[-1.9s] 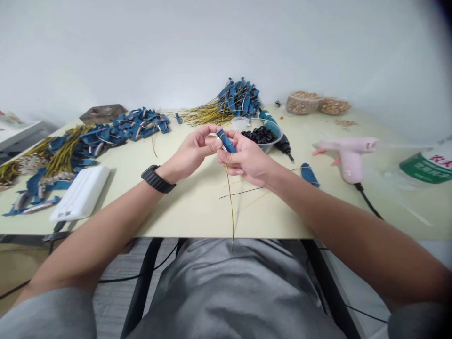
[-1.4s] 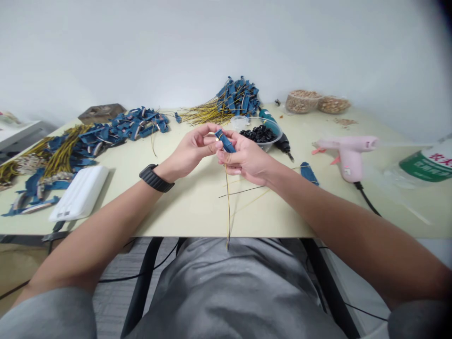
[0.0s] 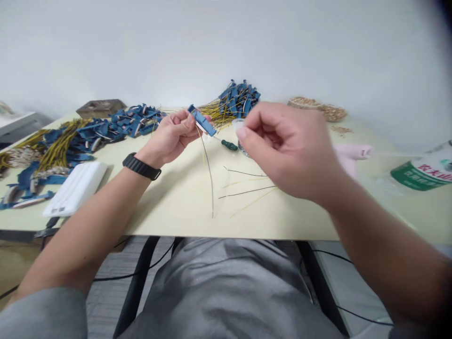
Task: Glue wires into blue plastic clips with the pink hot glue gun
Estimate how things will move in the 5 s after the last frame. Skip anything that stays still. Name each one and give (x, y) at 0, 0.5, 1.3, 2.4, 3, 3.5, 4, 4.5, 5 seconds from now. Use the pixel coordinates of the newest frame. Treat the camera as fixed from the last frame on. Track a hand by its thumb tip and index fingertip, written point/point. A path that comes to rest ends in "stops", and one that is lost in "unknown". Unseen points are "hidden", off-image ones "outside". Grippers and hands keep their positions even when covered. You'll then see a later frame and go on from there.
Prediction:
blue plastic clip with wires: (202, 121) (208, 135) (220, 156) (222, 159) stops
pink hot glue gun: (351, 155) (351, 155) (355, 103) (266, 141) stops
left hand: (202, 113)/(189, 126) (207, 127)/(201, 132) (221, 152)/(221, 155) (222, 157)/(222, 158) (222, 159)/(226, 158) (222, 160)/(224, 158) (223, 159)/(227, 159) stops
right hand: (230, 137)/(246, 147) (357, 179)/(379, 191) (316, 126)/(315, 117) (247, 156)/(258, 160) stops

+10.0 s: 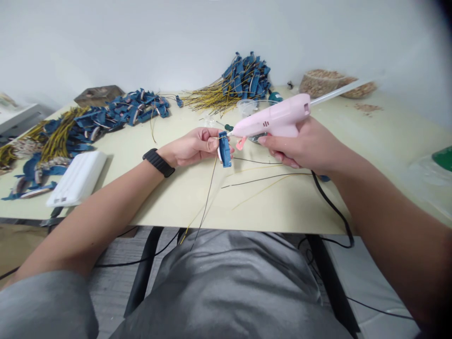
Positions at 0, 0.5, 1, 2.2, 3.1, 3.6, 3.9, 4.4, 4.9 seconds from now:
blue plastic clip with wires: (225, 150) (225, 151) (224, 149) (224, 150) (224, 147) (224, 143) (224, 143) (203, 121) (177, 98)
pink hot glue gun: (278, 120) (278, 120) (278, 120) (280, 118) (279, 119) (269, 130) (269, 131) (292, 108) (258, 118)
left hand: (223, 145)/(232, 145) (222, 145)/(232, 146) (222, 144)/(229, 145) (223, 145)/(229, 146) (224, 143)/(227, 144) (226, 141)/(226, 140) (225, 138)/(226, 138) (202, 118)/(195, 121) (176, 104)/(164, 106)
right hand: (252, 144)/(276, 146) (252, 143)/(274, 147) (253, 144)/(275, 149) (253, 142)/(265, 145) (252, 143)/(259, 148) (247, 154)/(268, 163) (248, 154)/(261, 159) (266, 128)/(268, 133) (244, 137)/(247, 143)

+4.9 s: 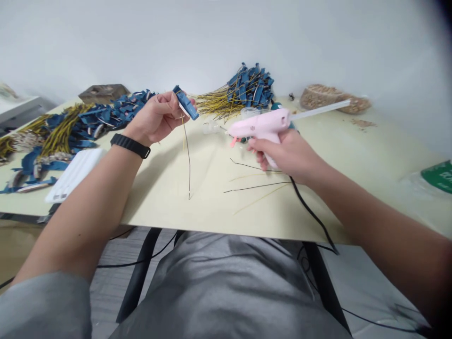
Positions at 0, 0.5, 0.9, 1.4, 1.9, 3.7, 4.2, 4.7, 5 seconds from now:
blue plastic clip with wires: (186, 103) (175, 93) (187, 107) (197, 128) (199, 141) (216, 155) (221, 156) (227, 161) (230, 161)
pink hot glue gun: (263, 127) (216, 120) (222, 123) (222, 129) (222, 129) (221, 133) (219, 128) (213, 127) (214, 127)
left hand: (184, 109)/(172, 109) (174, 104)/(162, 104) (186, 108)/(173, 111) (195, 126)/(195, 123) (196, 138)/(203, 134) (220, 160)/(222, 149) (224, 162)/(223, 146) (233, 166)/(230, 153) (235, 166)/(231, 152)
right hand: (248, 144)/(251, 150) (206, 130)/(206, 138) (211, 130)/(214, 138) (219, 133)/(222, 145) (223, 136)/(227, 147) (222, 130)/(231, 133) (226, 130)/(232, 131) (228, 126)/(238, 134) (229, 130)/(238, 133)

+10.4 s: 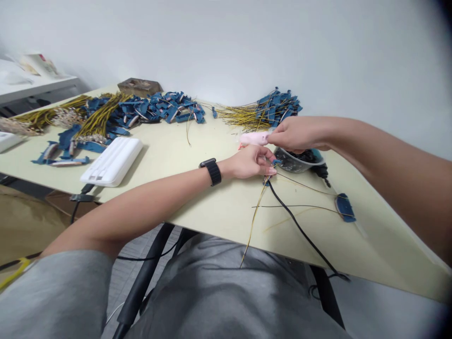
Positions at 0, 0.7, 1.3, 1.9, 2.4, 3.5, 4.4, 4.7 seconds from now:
blue plastic clip with wires: (270, 172) (267, 170) (253, 170) (251, 164) (258, 163) (261, 164) (266, 166) (268, 166)
left hand: (275, 175)/(272, 164) (272, 172)/(269, 160) (261, 170)/(261, 169) (255, 164)/(257, 157) (263, 164)/(260, 158) (264, 170)/(263, 160) (270, 170)/(268, 158) (270, 170)/(268, 159)
right hand: (261, 144)/(283, 145) (261, 143)/(285, 142) (261, 143)/(286, 140) (261, 142)/(285, 141) (261, 142)/(284, 144) (276, 139)/(286, 150) stops

